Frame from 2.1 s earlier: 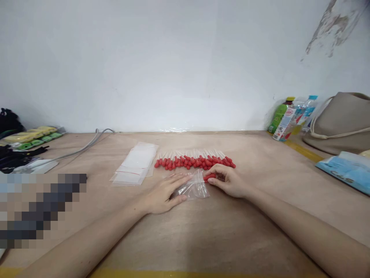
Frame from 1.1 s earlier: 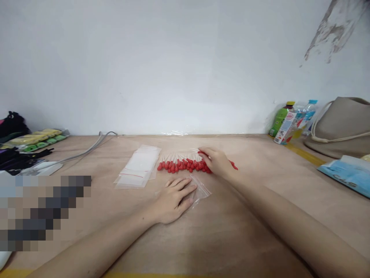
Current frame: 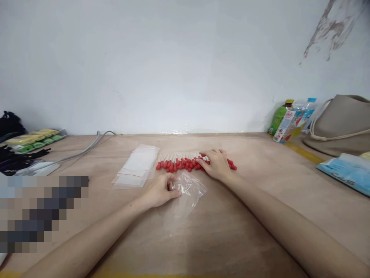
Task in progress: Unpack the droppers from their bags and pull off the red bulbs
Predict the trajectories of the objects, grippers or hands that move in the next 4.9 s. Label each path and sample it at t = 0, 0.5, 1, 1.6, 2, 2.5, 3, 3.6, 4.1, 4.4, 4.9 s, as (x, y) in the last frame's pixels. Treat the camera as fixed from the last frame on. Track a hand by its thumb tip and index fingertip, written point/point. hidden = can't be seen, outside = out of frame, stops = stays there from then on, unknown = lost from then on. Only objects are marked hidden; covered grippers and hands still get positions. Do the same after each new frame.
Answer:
clear zip bag: (186, 193) (143, 163) stops
red rubber bulb: hidden hidden hidden hidden hidden (184, 166) (190, 173) (192, 178) (191, 179) (192, 181) (175, 174)
glass dropper tube: hidden hidden hidden hidden hidden hidden (203, 173) (200, 177) (200, 179) (201, 180) (207, 174)
left hand: (182, 193)/(177, 185) (143, 157)/(135, 152) (174, 169)/(172, 158) (201, 168)/(202, 153) (202, 158)/(204, 157) (190, 163)/(193, 158) (186, 176)/(191, 171) (195, 179)/(198, 174) (194, 180)/(197, 176) (194, 182)/(198, 180) (175, 177)/(179, 172)
right hand: (199, 160)/(199, 156) (214, 169)/(218, 157) (214, 168)/(220, 153) (209, 172)/(214, 153) (208, 170)/(211, 155) (211, 172)/(215, 153) (201, 177)/(199, 169) (199, 179)/(197, 180) (202, 180)/(194, 176) (204, 181)/(196, 179) (213, 175)/(208, 171)

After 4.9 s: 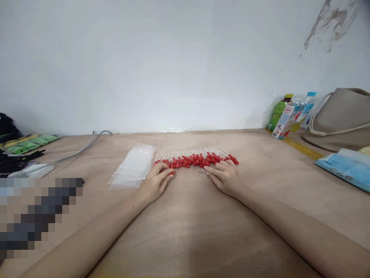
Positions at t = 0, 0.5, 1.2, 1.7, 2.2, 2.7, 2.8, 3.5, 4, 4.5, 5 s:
glass dropper tube: (204, 172) (200, 174) (199, 178) stops
red rubber bulb: hidden hidden (165, 162) (172, 157) (180, 176) (183, 179) (185, 180) (187, 183) (187, 185) (186, 186) (179, 186)
glass dropper tube: hidden hidden hidden (176, 150) (194, 176) (195, 179) (195, 180) (195, 182) (195, 184) stops
left hand: (171, 176)/(176, 172) (173, 176)/(171, 177) (173, 161)/(169, 163) (170, 156)/(169, 160) (177, 179)/(178, 178) (187, 184)/(188, 173) (189, 184)/(191, 175) (189, 185)/(192, 183) (189, 187)/(193, 186) (187, 188)/(193, 187) (181, 187)/(186, 186)
right hand: (210, 173)/(205, 169) (201, 175)/(198, 176) (193, 187)/(195, 176) (202, 171)/(200, 170) (201, 180)/(198, 162) (198, 182)/(191, 176) (198, 182)/(190, 176) (198, 185)/(189, 181) (199, 187)/(190, 185) (200, 187)/(192, 186) (206, 186)/(197, 183)

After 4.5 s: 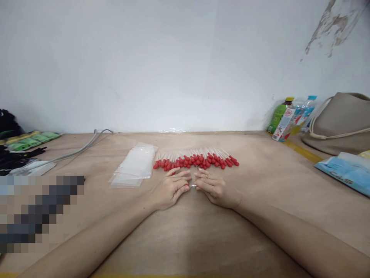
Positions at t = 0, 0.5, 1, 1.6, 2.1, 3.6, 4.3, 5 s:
red rubber bulb: (187, 186) (180, 185) (161, 171) (167, 175) stops
glass dropper tube: (195, 186) (196, 185) (205, 171) (203, 176) (199, 179) stops
red rubber bulb: hidden hidden hidden hidden (162, 167) (187, 179) (188, 182) (187, 186)
left hand: (188, 188)/(193, 187) (181, 186)/(186, 185) (165, 172)/(168, 167) (173, 175)/(168, 176) (175, 175)/(169, 174) (181, 181)/(184, 177) (192, 185)/(195, 181) (190, 186)/(192, 189)
right hand: (200, 187)/(193, 186) (206, 186)/(198, 183) (211, 173)/(208, 172) (206, 174)/(204, 176) (196, 184)/(199, 178) (201, 181)/(196, 179) (198, 186)/(190, 180) (200, 189)/(194, 185)

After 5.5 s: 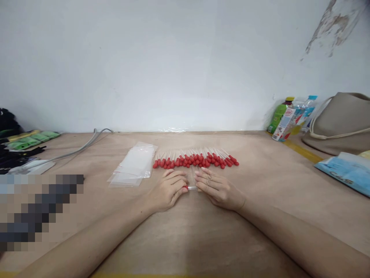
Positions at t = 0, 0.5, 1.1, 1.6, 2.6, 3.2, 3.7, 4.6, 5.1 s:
red rubber bulb: (186, 188) (159, 165) (164, 172) stops
glass dropper tube: (195, 188) (200, 168) (200, 174) (198, 179) (198, 179) hidden hidden hidden hidden
red rubber bulb: hidden hidden hidden (161, 163) (165, 154) (183, 178) (187, 181) (185, 188) (183, 188)
glass dropper tube: hidden hidden hidden hidden (168, 145) (195, 178) (195, 181) (194, 188) (193, 187)
left hand: (187, 189)/(189, 189) (163, 168)/(167, 163) (167, 172)/(166, 172) (167, 168)/(166, 168) (164, 156)/(162, 159) (179, 180)/(181, 180) (190, 184)/(190, 181) (187, 187)/(189, 190) (182, 187)/(184, 189)
right hand: (202, 190)/(195, 186) (207, 173)/(201, 166) (202, 174)/(199, 175) (192, 189)/(194, 172) (197, 175)/(201, 177) (200, 182)/(197, 172) (197, 186)/(192, 179) (199, 189)/(193, 189) (203, 189)/(195, 187)

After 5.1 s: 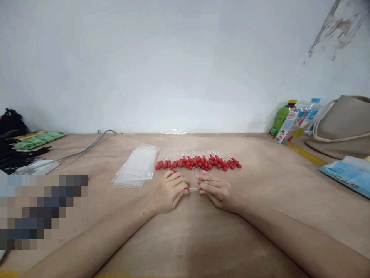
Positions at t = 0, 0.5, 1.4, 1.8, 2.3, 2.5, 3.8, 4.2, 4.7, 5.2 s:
red rubber bulb: (186, 190) (160, 169) (163, 174) stops
glass dropper tube: (196, 189) (207, 173) (202, 178) (202, 180) hidden hidden hidden hidden hidden hidden
red rubber bulb: hidden hidden hidden (159, 165) (182, 175) (188, 181) (189, 188) (169, 176) (158, 171) (163, 172)
glass dropper tube: hidden hidden hidden hidden (196, 171) (200, 181) (197, 189) (207, 176) (209, 173) (204, 178)
left hand: (185, 189)/(186, 191) (162, 171)/(166, 166) (161, 165)/(162, 165) (165, 163)/(163, 164) (176, 177)/(179, 176) (181, 182)/(185, 180) (193, 189)/(194, 193) (170, 175)/(173, 174) (162, 172)/(162, 172) (162, 167)/(162, 167)
right hand: (205, 191)/(198, 189) (213, 175)/(209, 173) (206, 178)/(203, 179) (198, 190)/(200, 180) (204, 181)/(203, 163) (202, 185)/(198, 172) (202, 191)/(197, 190) (214, 177)/(209, 174) (216, 177)/(212, 176) (208, 179)/(205, 179)

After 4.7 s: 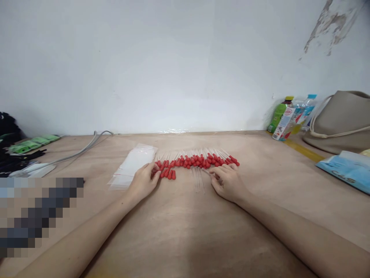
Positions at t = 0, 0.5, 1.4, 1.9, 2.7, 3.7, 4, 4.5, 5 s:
glass dropper tube: (208, 172) (203, 177) (201, 180) hidden hidden hidden hidden hidden hidden
red rubber bulb: hidden hidden hidden (180, 177) (186, 183) (185, 186) (160, 169) (156, 172) hidden
glass dropper tube: hidden hidden hidden (192, 166) (195, 183) (193, 186) (202, 173) (204, 170) (204, 171)
right hand: (214, 176)/(210, 175) (207, 177)/(204, 178) (206, 172)/(203, 171) (201, 181)/(198, 165) (198, 186)/(191, 179) (200, 188)/(191, 186) (208, 179)/(202, 176) (210, 173)/(208, 173) (210, 174)/(207, 174)

